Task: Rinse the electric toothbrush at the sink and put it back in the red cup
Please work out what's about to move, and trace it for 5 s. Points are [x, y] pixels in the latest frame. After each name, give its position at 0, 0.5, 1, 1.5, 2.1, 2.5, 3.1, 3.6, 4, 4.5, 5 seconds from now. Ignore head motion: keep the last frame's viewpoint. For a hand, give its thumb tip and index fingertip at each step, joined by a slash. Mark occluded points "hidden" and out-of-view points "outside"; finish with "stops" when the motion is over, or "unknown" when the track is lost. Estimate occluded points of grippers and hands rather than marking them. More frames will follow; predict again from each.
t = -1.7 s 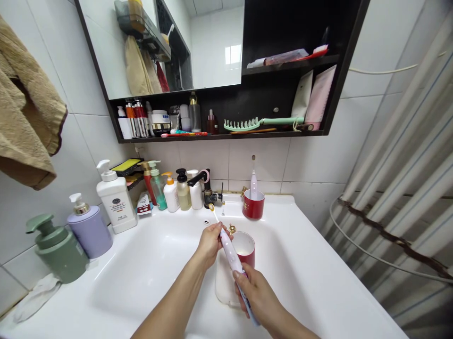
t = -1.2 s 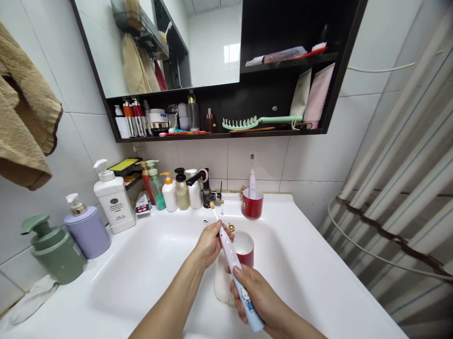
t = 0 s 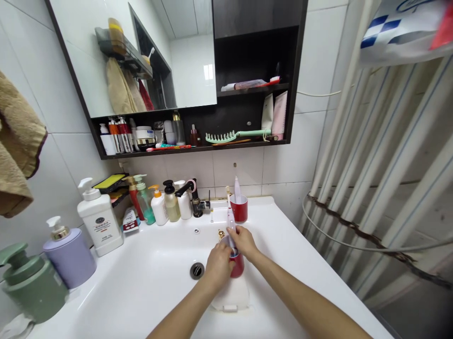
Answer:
pink and blue electric toothbrush handle: [232, 231] [258, 217] [265, 198] stops
pink and blue electric toothbrush handle: [237, 194] [237, 194] [237, 194] [238, 196] [232, 238] [243, 225] [230, 262] [234, 270] [230, 265] [231, 272] [232, 270]
red cup with gold ornament: [236, 264] [264, 245] [270, 217] [264, 214] stops
red cup with gold ornament: [239, 209] [239, 209] [239, 209] [241, 211] [238, 265] [235, 261] [233, 253] stops
white toothbrush head with yellowish bristles: [229, 197] [260, 184] [262, 173] stops
white toothbrush head with yellowish bristles: [235, 170] [235, 170] [235, 170] [236, 171] [228, 207] [241, 179] [206, 222] [205, 223] stops
left hand: [231, 262]/[236, 259] [260, 244]/[264, 245] [270, 215]/[273, 214] [240, 212]/[242, 210] [234, 268]/[240, 268] [225, 241]/[225, 234] [214, 229]/[215, 231] [213, 230]/[213, 231] [212, 230]/[212, 231] stops
right hand: [228, 227]/[229, 235] [254, 214]/[256, 225] [262, 197]/[262, 197] [270, 190]/[269, 187] [229, 239]/[229, 242] [237, 221]/[237, 225] [228, 267]/[229, 269] [226, 265]/[228, 273] [226, 265]/[229, 272] [225, 263]/[226, 274] [227, 267]/[228, 273]

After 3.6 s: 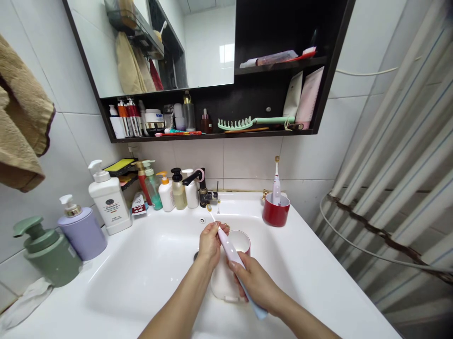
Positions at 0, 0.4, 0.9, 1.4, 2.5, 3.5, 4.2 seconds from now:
pink and blue electric toothbrush handle: [239, 266] [235, 260] [236, 267] [238, 265] [239, 256] [238, 273] [239, 274]
white toothbrush head with yellowish bristles: [219, 206] [219, 206] [219, 206] [219, 206] hidden [207, 215] [211, 217]
white toothbrush head with yellowish bristles: [212, 215] [210, 214] [210, 216] [209, 217] [230, 203] [227, 207] [227, 207]
left hand: [219, 223]/[219, 224] [218, 222]/[218, 223] [216, 223]/[216, 223] [215, 224]/[216, 223] [233, 208]/[233, 208] [212, 220]/[211, 223] [216, 222]/[216, 225]
right hand: [231, 260]/[232, 268] [231, 260]/[234, 267] [230, 258]/[231, 268] [232, 262]/[233, 268] [241, 261]/[237, 266] [233, 269]/[230, 272] [233, 269]/[231, 275]

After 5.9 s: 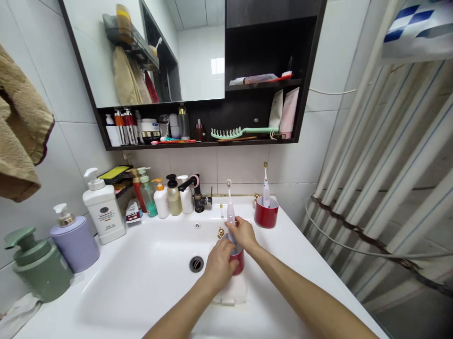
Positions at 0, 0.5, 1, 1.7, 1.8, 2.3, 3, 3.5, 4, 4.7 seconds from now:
pink and blue electric toothbrush handle: [266, 199] [266, 199] [266, 199] [266, 199] [266, 199] [279, 192] [271, 213] [225, 216] [230, 252] [223, 258]
pink and blue electric toothbrush handle: [231, 225] [235, 215] [241, 190] stops
red cup with gold ornament: [266, 213] [266, 213] [266, 213] [266, 213] [266, 213] [270, 210] [256, 227] [232, 246] [239, 255] [238, 250]
red cup with gold ornament: [236, 261] [241, 239] [243, 207] stops
white toothbrush head with yellowish bristles: [265, 170] [265, 170] [265, 170] [265, 170] [265, 170] [267, 170] [250, 182] [194, 185] [201, 204] [199, 221]
white toothbrush head with yellowish bristles: [229, 190] [233, 188] [241, 167] stops
left hand: [234, 259]/[238, 251] [239, 237]/[241, 232] [243, 204]/[245, 204] [273, 204]/[241, 174] [262, 194]/[256, 186] [249, 197]/[262, 223] [270, 217]/[264, 208] [223, 210]/[219, 205] [222, 230]/[217, 227] [206, 228]/[207, 228]
right hand: [227, 220]/[229, 224] [233, 212]/[235, 218] [249, 204]/[248, 198] [269, 196]/[283, 170] [276, 191]/[271, 179] [267, 200]/[267, 202] [269, 240]/[270, 234] [240, 259]/[242, 252] [246, 251]/[241, 241] [225, 270]/[223, 271]

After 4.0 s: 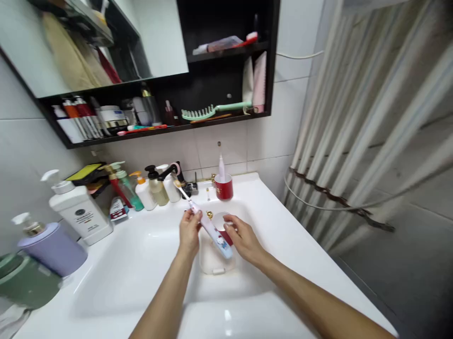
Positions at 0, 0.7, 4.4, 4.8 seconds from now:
white toothbrush head with yellowish bristles: [182, 191] [182, 207] hidden [192, 190]
white toothbrush head with yellowish bristles: [207, 194] [207, 194] [180, 202] [182, 204]
left hand: [201, 212]/[197, 210] [188, 213]/[189, 212] [189, 211]/[196, 209] [187, 203]/[188, 206]
right hand: [226, 227]/[221, 219] [208, 247]/[206, 248] [227, 245]/[224, 242] [219, 244]/[214, 240]

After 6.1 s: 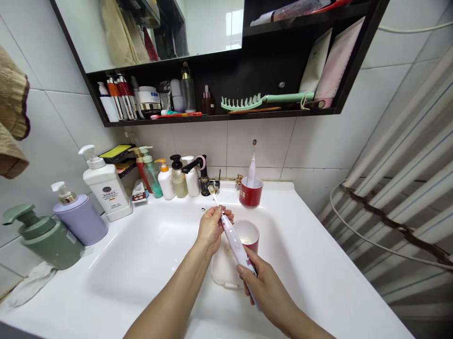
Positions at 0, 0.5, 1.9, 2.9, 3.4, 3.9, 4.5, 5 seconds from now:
pink and blue electric toothbrush handle: [239, 250] [239, 250] [265, 215] [287, 183] stops
pink and blue electric toothbrush handle: [251, 176] [251, 176] [251, 176] [253, 177] [243, 220] [256, 210] [240, 257] [236, 263]
red cup with gold ornament: [246, 238] [246, 238] [268, 247] [284, 199] stops
red cup with gold ornament: [251, 192] [251, 192] [251, 192] [253, 195] [248, 248] [244, 247] [244, 238] [244, 238]
white toothbrush head with yellowish bristles: [254, 148] [254, 148] [254, 148] [256, 150] [245, 189] [274, 154] [213, 206] [210, 209]
white toothbrush head with yellowish bristles: [214, 197] [216, 197] [272, 179] [291, 151] stops
left hand: [222, 207]/[224, 209] [227, 207]/[228, 211] [266, 247]/[273, 248] [255, 196]/[255, 193] [248, 250]/[250, 248] [235, 231]/[236, 225] [221, 217]/[225, 220] [218, 216]/[220, 221]
right hand: [239, 266]/[235, 244] [238, 261]/[234, 242] [265, 214]/[263, 218] [291, 174]/[291, 172] [241, 221]/[241, 219] [255, 206]/[252, 207] [234, 255]/[233, 261] [229, 256]/[224, 258]

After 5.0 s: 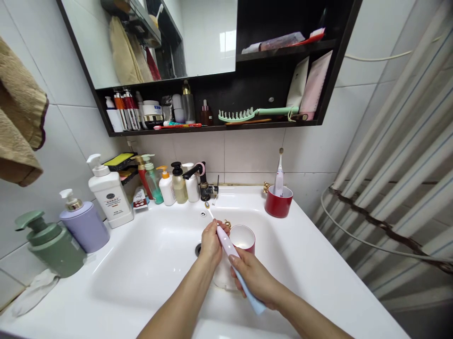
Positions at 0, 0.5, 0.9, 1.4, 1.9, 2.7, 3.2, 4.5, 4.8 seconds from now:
pink and blue electric toothbrush handle: [236, 263] [243, 269] [250, 248] [255, 244] [254, 256] [245, 263] [243, 265] [242, 267] [240, 268]
white toothbrush head with yellowish bristles: hidden hidden hidden [216, 196] [212, 204] [210, 210] [209, 210] [218, 209] [218, 209]
white toothbrush head with yellowish bristles: [210, 212] [209, 219] [228, 199] stops
left hand: [218, 219]/[220, 223] [212, 213]/[216, 217] [230, 197]/[232, 206] [221, 199]/[219, 203] [215, 212]/[214, 214] [217, 214]/[221, 217] [220, 213]/[218, 220] [227, 216]/[230, 225] [227, 216]/[230, 224]
right hand: [230, 255]/[226, 258] [234, 261]/[232, 267] [241, 243]/[239, 252] [245, 242]/[241, 249] [243, 248]/[239, 256] [238, 257]/[235, 262] [237, 260]/[231, 260] [236, 253]/[232, 263] [236, 255]/[230, 262]

